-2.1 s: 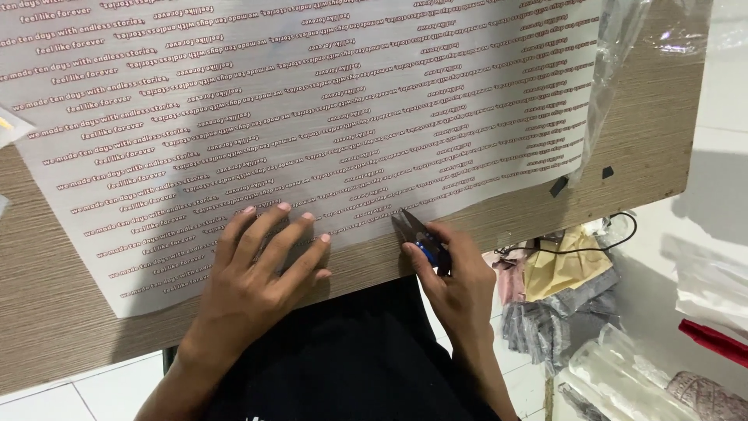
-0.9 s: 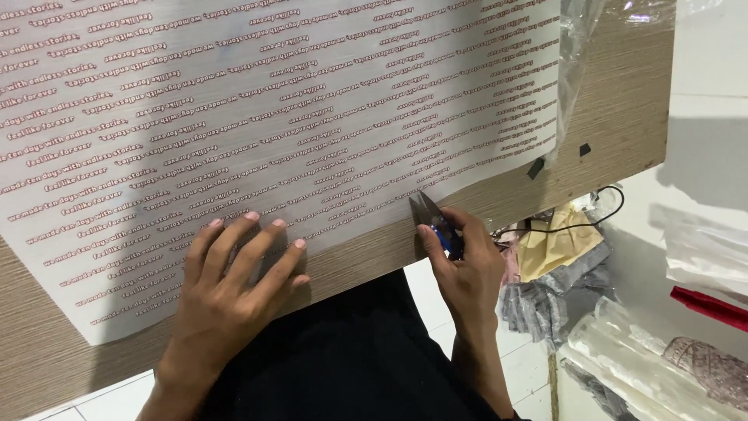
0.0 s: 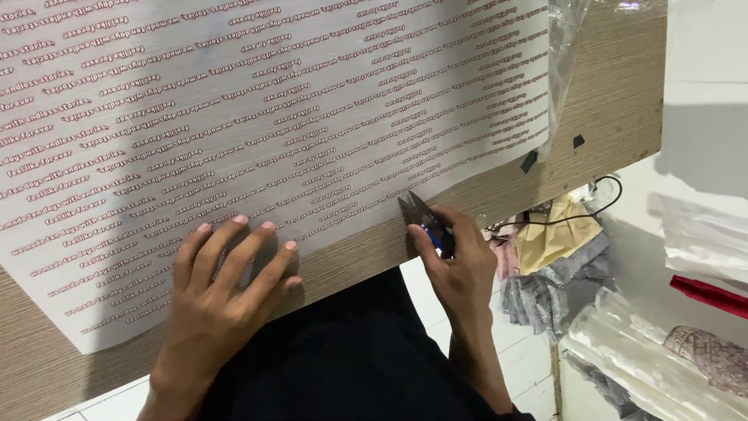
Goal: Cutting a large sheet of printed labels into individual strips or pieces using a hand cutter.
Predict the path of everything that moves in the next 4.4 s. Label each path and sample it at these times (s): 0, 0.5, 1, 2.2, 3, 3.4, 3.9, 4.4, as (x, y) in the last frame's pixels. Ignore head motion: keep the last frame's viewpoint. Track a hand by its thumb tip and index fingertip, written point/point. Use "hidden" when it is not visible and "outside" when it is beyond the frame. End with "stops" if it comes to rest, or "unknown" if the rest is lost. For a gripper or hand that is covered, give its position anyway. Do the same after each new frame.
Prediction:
blue-handled thread snips: (430, 226) (415, 226) (419, 224) (486, 200) (479, 198) (469, 204) (459, 209) (471, 205)
right hand: (413, 230)/(433, 212) (403, 234)/(424, 213) (404, 229)/(425, 210) (471, 197)/(493, 189) (460, 197)/(485, 188) (451, 203)/(475, 190) (441, 210)/(466, 195) (454, 203)/(477, 191)

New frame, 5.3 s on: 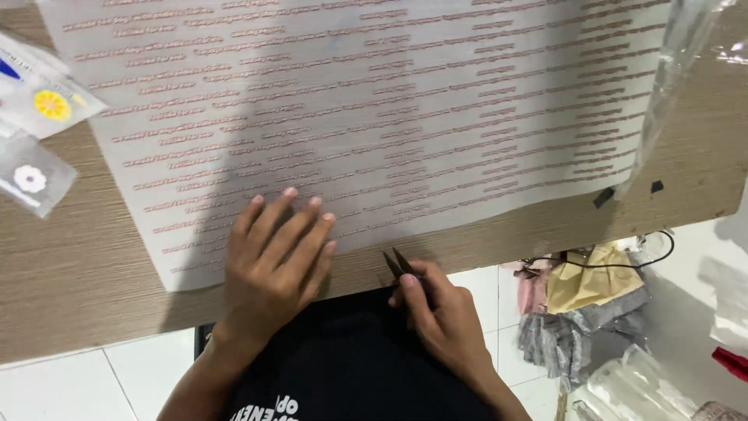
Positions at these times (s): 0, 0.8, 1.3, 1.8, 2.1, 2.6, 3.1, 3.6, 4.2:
translucent printed label sheet: (356, 111) (340, 115) (341, 112) (334, 117) (336, 118) (337, 116) (335, 116) (342, 122) (341, 121)
blue-handled thread snips: (407, 274) (393, 272) (383, 262) (423, 260) (422, 253) (382, 271) (384, 264) (378, 261) (374, 254)
left hand: (333, 241)/(333, 219) (347, 258)/(333, 227) (345, 259)/(331, 227) (350, 260)/(333, 225) (349, 260)/(332, 225) (350, 259)/(340, 229) (332, 236)/(340, 237) (344, 235)/(351, 236) (346, 237)/(353, 235)
right hand: (406, 280)/(399, 271) (391, 285)/(396, 298) (383, 274)/(388, 294) (423, 268)/(428, 301) (416, 260)/(417, 288) (390, 264)/(360, 274) (391, 257)/(373, 281) (384, 261)/(371, 288) (380, 256)/(369, 282)

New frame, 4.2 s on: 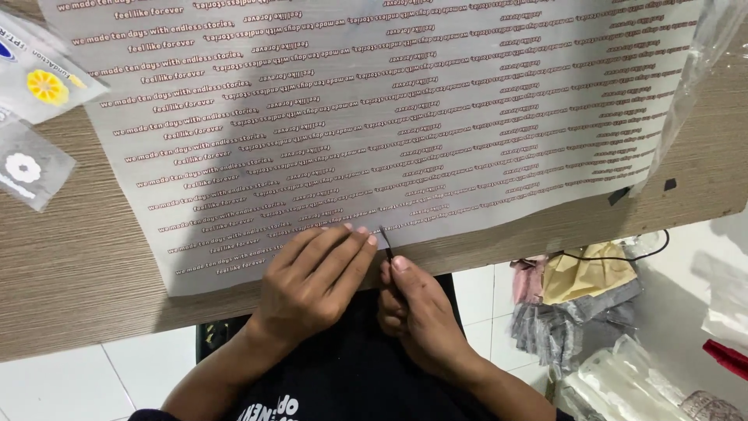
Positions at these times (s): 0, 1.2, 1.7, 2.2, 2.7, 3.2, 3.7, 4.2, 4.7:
translucent printed label sheet: (365, 119) (362, 109) (363, 108) (362, 109) (359, 109) (376, 104) (369, 81) (399, 136) (534, 125)
blue-handled thread snips: (390, 255) (388, 241) (387, 237) (387, 232) (383, 220) (412, 254) (663, 194) (518, 377) hidden
left hand: (368, 241)/(375, 239) (372, 247)/(371, 240) (373, 248)/(373, 240) (369, 250)/(370, 245) (371, 260)/(371, 255) (391, 300)/(378, 279) (332, 236)/(293, 171) (524, 254)/(454, 77) (0, 58)/outside
right hand: (398, 258)/(385, 284) (396, 246)/(378, 271) (395, 241)/(380, 267) (396, 235)/(386, 268) (393, 224)/(394, 261) (417, 277)/(423, 284) (614, 167)/(649, 165) (517, 283)/(540, 273) (310, 277)/(328, 267)

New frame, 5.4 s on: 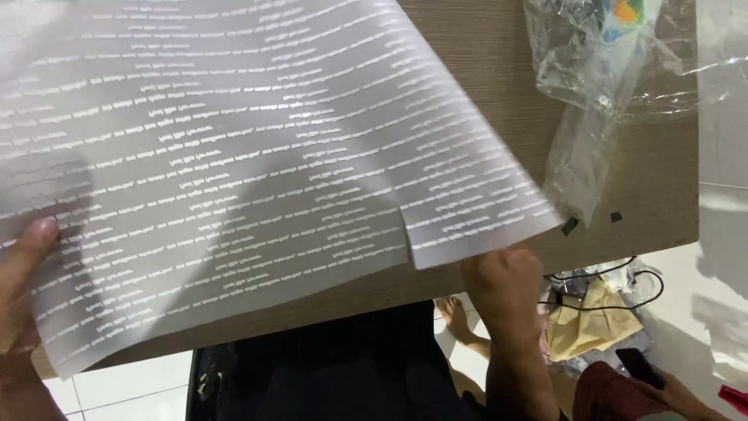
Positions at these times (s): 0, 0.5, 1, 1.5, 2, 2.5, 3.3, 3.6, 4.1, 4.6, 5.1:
translucent printed label sheet: (245, 164) (259, 168) (273, 172) (287, 172) (287, 173) (285, 177) (281, 172) (281, 173) (277, 174) stops
blue-handled thread snips: hidden (611, 257) (431, 245) (419, 237) (421, 237) (426, 243) (405, 259) (399, 257) (390, 243) (388, 241) (384, 234)
right hand: (477, 248)/(477, 255) (591, 245)/(591, 249) (444, 242)/(414, 259) (430, 234)/(406, 257) (399, 263)/(419, 238) (405, 265)/(429, 240) (412, 261)/(395, 283) (407, 256)/(392, 277) (396, 249)/(404, 274) (395, 248)/(395, 275) (390, 239)/(381, 265)

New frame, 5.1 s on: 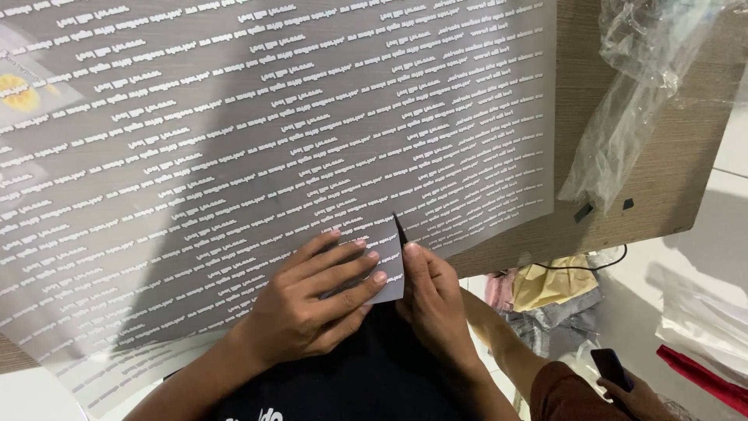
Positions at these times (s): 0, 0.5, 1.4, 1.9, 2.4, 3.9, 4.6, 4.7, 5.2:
translucent printed label sheet: (271, 161) (273, 157) (288, 148) (272, 149) (266, 149) (251, 150) (243, 150) stops
blue-handled thread snips: (402, 237) (400, 229) (400, 224) (396, 213) (392, 202) (383, 170) (378, 148) (376, 144) (371, 131)
left hand: (372, 304)/(385, 280) (371, 306)/(385, 284) (367, 316)/(387, 299) (365, 320)/(384, 304) (363, 322)/(383, 306) (362, 329)/(379, 312) (363, 332)/(380, 317) stops
right hand: (409, 245)/(397, 273) (409, 238)/(381, 251) (407, 231)/(412, 271) (404, 220)/(410, 263) (400, 209)/(404, 249) (393, 176)/(402, 223) (386, 156)/(394, 203) (386, 153)/(392, 199) (382, 138)/(362, 175)

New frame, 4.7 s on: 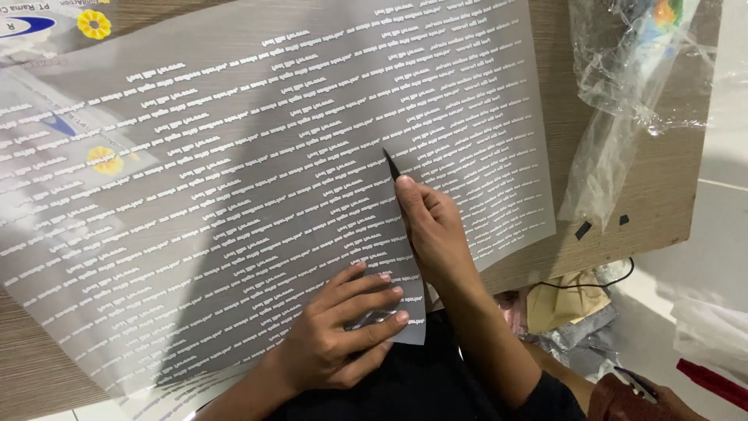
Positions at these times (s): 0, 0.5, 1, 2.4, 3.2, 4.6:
translucent printed label sheet: (283, 185) (279, 186) (275, 185) (266, 189) (267, 190) (263, 197)
blue-handled thread snips: (394, 171) (388, 160) (384, 148) (369, 106) (361, 82) (345, 41)
right hand: (402, 179)/(410, 216) (398, 166)/(382, 199) (394, 154)/(403, 196) (379, 113)/(392, 156) (373, 87)/(387, 139) (355, 46)/(370, 105)

